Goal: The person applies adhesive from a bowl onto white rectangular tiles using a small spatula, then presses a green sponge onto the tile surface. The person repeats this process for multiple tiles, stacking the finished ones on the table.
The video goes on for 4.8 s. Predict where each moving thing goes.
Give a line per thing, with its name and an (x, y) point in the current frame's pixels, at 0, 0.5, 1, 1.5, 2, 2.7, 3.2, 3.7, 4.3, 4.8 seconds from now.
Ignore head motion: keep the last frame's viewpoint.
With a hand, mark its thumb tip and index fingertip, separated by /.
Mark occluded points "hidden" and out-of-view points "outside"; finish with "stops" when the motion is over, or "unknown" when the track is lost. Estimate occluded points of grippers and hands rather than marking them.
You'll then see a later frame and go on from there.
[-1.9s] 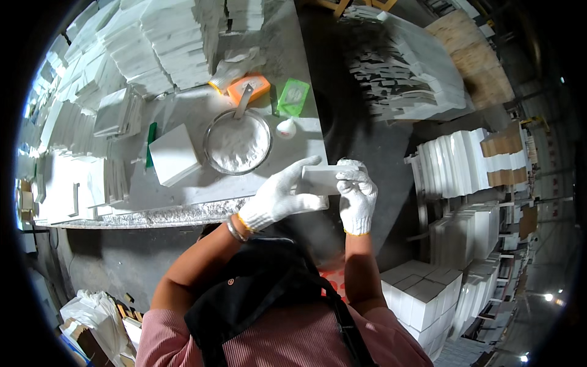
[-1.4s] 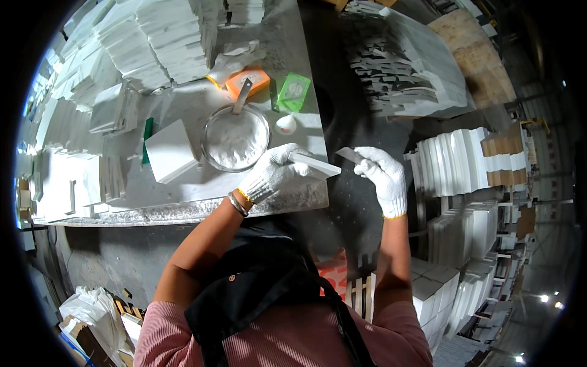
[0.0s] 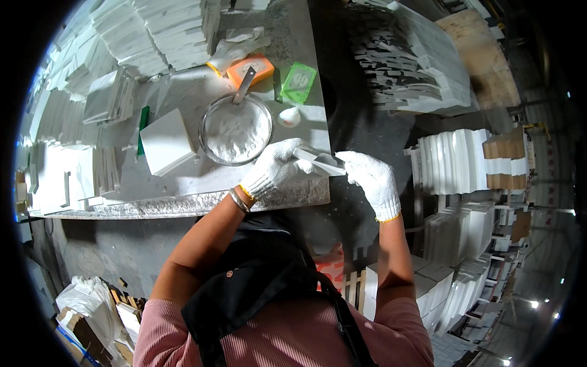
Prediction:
white square tile: (319, 162) (318, 160) (319, 162) (320, 164) (306, 175) (279, 196) (240, 204) (246, 208) (258, 205) (280, 192)
flat metal blade spatula: (330, 161) (331, 167) (334, 161) (351, 160) (371, 154) (361, 164) (266, 143) (264, 148) stops
left hand: (305, 166)/(312, 155) (298, 166)/(307, 146) (308, 167)/(313, 154) (311, 169)/(312, 156) (303, 167)/(303, 164) (275, 182)/(280, 176) (228, 191)/(233, 180) (237, 194)/(242, 186) (247, 194)/(251, 185) (273, 201)/(279, 176)
right hand: (348, 167)/(341, 156) (348, 167)/(337, 159) (349, 170)/(342, 157) (364, 176)/(361, 160) (372, 175)/(379, 155) (367, 187)/(372, 162) (277, 150)/(277, 138) (271, 187)/(284, 137) (334, 150)/(344, 130) (325, 121)/(330, 93)

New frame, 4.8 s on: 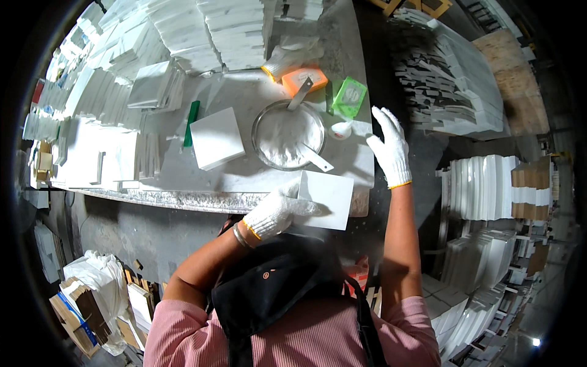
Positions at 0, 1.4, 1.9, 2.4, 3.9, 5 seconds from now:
white square tile: (324, 200) (335, 205) (327, 202) (328, 203) (337, 209) (344, 190)
green sponge block: (349, 98) (378, 192) (346, 230) (361, 214) (356, 161) (356, 161)
left hand: (318, 208)/(324, 185) (332, 200)/(337, 186) (323, 198)/(326, 182) (321, 199)/(325, 181) (305, 190)/(318, 184) (290, 189)/(303, 181)
right hand: (369, 137)/(376, 110) (361, 207)/(392, 177) (338, 238)/(357, 213) (348, 230)/(372, 202) (359, 207)/(352, 195) (365, 198)/(362, 192)

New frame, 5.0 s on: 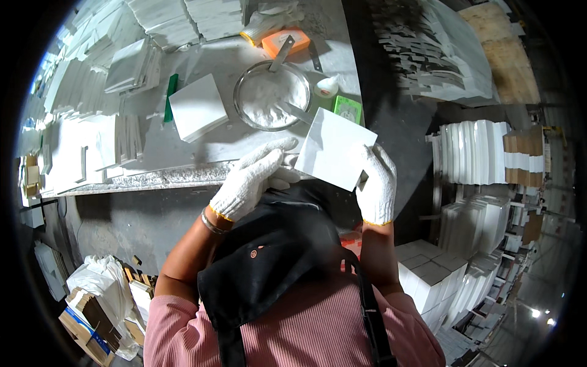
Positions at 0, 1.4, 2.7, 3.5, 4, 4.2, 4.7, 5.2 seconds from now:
white square tile: (336, 150) (274, 160) (105, 138) (102, 144) stops
white square tile: (197, 106) (197, 106) (197, 106) (197, 106) (201, 108) (213, 128) (293, 163) (299, 169)
left hand: (278, 150)/(291, 143) (251, 157)/(259, 149) (116, 143)/(91, 131) (196, 135)/(175, 94) (216, 126)/(199, 77) (226, 148)/(205, 95) (256, 179)/(254, 134) (270, 174)/(274, 148)
right hand: (358, 155)/(354, 150) (312, 168)/(307, 153) (321, 167)/(316, 157) (320, 168)/(313, 160) (325, 167)/(320, 158) (322, 156)/(311, 151) (315, 168)/(312, 155) (316, 180)/(310, 170)

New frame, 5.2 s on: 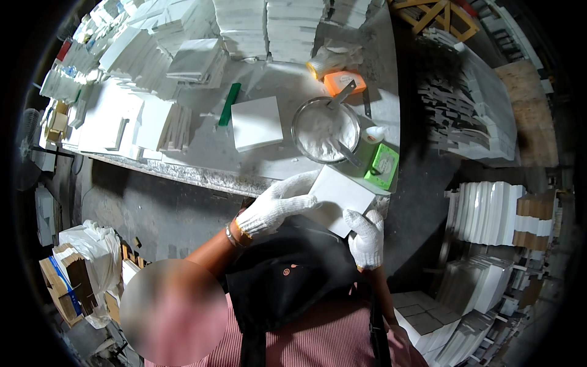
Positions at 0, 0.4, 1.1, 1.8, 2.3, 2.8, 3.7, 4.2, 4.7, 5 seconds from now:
white square tile: (339, 201) (332, 206) (326, 199) (312, 186) (308, 173) stops
flat metal blade spatula: (347, 153) (347, 153) (347, 153) (347, 153) (344, 151) (342, 141) (341, 143) (341, 141) (341, 140) (343, 145)
left hand: (315, 199)/(319, 177) (315, 200)/(320, 185) (308, 195)/(312, 182) (306, 182)/(310, 169) (299, 172)/(302, 162) stops
right hand: (350, 213)/(346, 203) (358, 199)/(352, 189) (342, 204)/(348, 199) (366, 165)/(372, 153) (353, 162)/(354, 147) (358, 148)/(357, 139) (360, 155)/(358, 145) (360, 155)/(360, 144) (361, 154)/(361, 146) (361, 152)/(365, 146)

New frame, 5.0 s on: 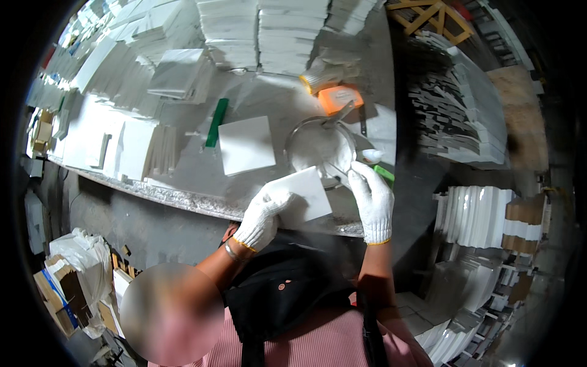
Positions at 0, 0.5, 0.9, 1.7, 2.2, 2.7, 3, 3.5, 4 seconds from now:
small white glue bottle: (371, 156) (375, 156) (356, 180) (350, 181) (350, 181) (354, 177) (397, 157) (375, 145) (371, 145)
right hand: (356, 174)/(360, 167) (368, 159)/(378, 150) (350, 190)/(355, 168) (343, 190)/(349, 172) (343, 190)/(349, 172) (349, 186)/(357, 170) (387, 162)/(395, 153) (372, 155)/(381, 136) (352, 180)/(355, 168)

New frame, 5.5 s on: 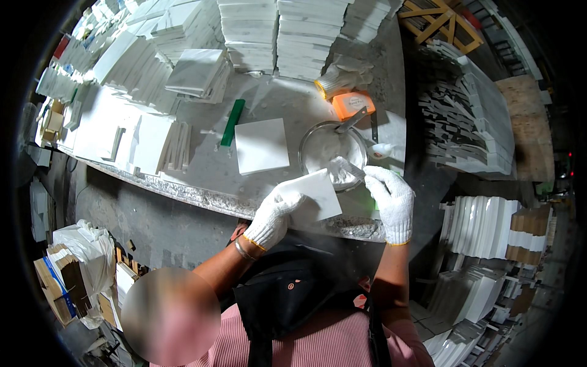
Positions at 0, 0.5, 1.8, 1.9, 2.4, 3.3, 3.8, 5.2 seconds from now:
white square tile: (312, 196) (312, 197) (312, 197) (311, 197) (312, 198) (311, 199) (310, 198) (293, 159)
flat metal blade spatula: (351, 169) (346, 182) hidden hidden hidden hidden (362, 175) (385, 179)
small white glue bottle: (380, 150) (380, 150) (364, 180) (362, 181) (359, 181) (369, 175) (383, 144) (379, 145)
left hand: (299, 197)/(302, 182) (299, 196)/(301, 182) (299, 195)/(301, 184) (300, 195)/(301, 183) (300, 196)/(302, 184) (299, 196)/(302, 184) (297, 194)/(302, 184) (300, 155)/(302, 142)
right hand: (370, 181)/(369, 169) (365, 189)/(362, 180) (358, 192)/(362, 171) (356, 193)/(359, 172) (353, 192)/(357, 174) (366, 183)/(371, 164) (379, 150)/(387, 140) (387, 196)/(393, 184)

